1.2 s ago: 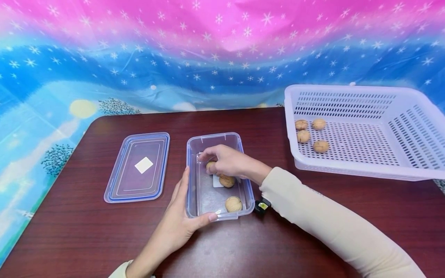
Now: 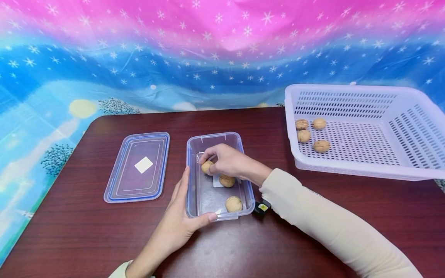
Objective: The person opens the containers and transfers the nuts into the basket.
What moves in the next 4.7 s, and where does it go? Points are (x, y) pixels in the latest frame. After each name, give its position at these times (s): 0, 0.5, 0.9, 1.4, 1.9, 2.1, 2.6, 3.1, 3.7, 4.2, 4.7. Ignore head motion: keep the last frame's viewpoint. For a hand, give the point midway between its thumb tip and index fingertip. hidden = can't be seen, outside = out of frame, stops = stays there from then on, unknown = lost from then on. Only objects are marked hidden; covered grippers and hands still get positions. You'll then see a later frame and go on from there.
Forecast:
tan walnut: (208, 168) (207, 167) (205, 166) (213, 162) (238, 150) (254, 143) (290, 134) (326, 130) (344, 139) (343, 148) (342, 152)
right hand: (207, 170) (207, 170) (205, 168) (211, 163) (236, 150) (252, 143) (289, 133) (328, 128) (345, 141) (343, 148) (344, 153)

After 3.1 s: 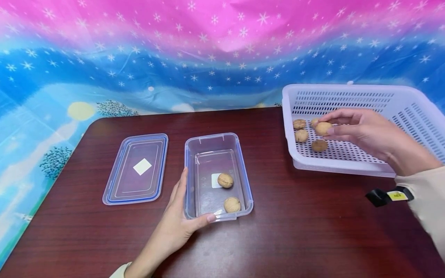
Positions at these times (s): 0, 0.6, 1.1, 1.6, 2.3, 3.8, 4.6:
tan walnut: (323, 129) (341, 138) (340, 147) (340, 151) (343, 151) stops
right hand: (325, 128) (343, 140) (341, 147) (342, 152) (345, 151) (334, 135) (296, 144)

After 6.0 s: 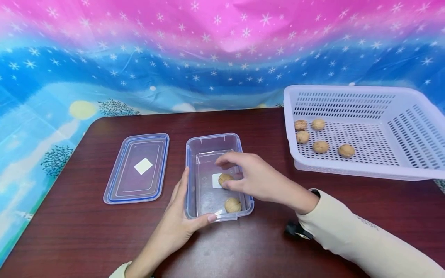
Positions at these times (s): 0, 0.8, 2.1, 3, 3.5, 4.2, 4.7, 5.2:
brown ridged walnut: (226, 181) (223, 180) (200, 190) (199, 188) (198, 187) (198, 188) (206, 179) (238, 151)
right hand: (221, 176) (212, 181) (200, 190) (200, 189) (196, 189) (196, 191) (204, 180) (237, 152)

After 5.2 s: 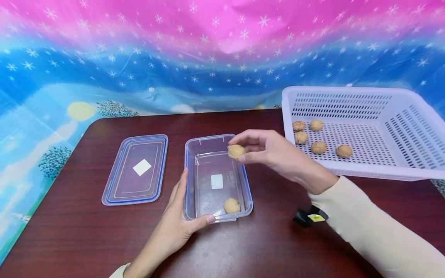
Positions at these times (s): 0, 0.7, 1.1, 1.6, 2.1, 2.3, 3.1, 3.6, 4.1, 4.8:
brown ridged walnut: (236, 152) (303, 121) (319, 123) (329, 132) (329, 134) (329, 135) (327, 138) (326, 139) (330, 140) (334, 142)
right hand: (236, 153) (305, 120) (318, 120) (329, 129) (329, 132) (329, 133) (326, 136) (332, 135) (336, 131) (334, 125)

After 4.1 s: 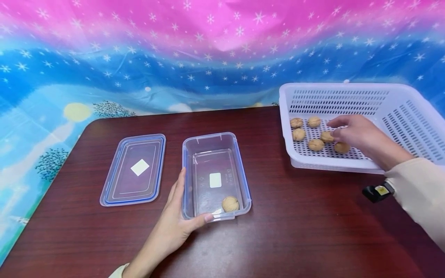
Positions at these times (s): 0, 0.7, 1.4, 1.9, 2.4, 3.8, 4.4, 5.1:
right hand: (334, 128) (331, 122) (326, 127) (313, 133) (287, 142) (219, 185) (223, 199) (223, 204)

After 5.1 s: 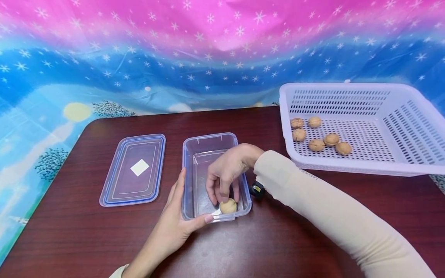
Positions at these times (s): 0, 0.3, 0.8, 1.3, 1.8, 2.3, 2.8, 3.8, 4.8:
pale walnut: (228, 206) (225, 206) (222, 206) (220, 205) (220, 196) (243, 164) (294, 120) (332, 105) (331, 123)
right hand: (223, 204) (223, 205) (221, 208) (220, 211) (220, 198) (243, 168) (296, 121) (335, 102) (331, 121)

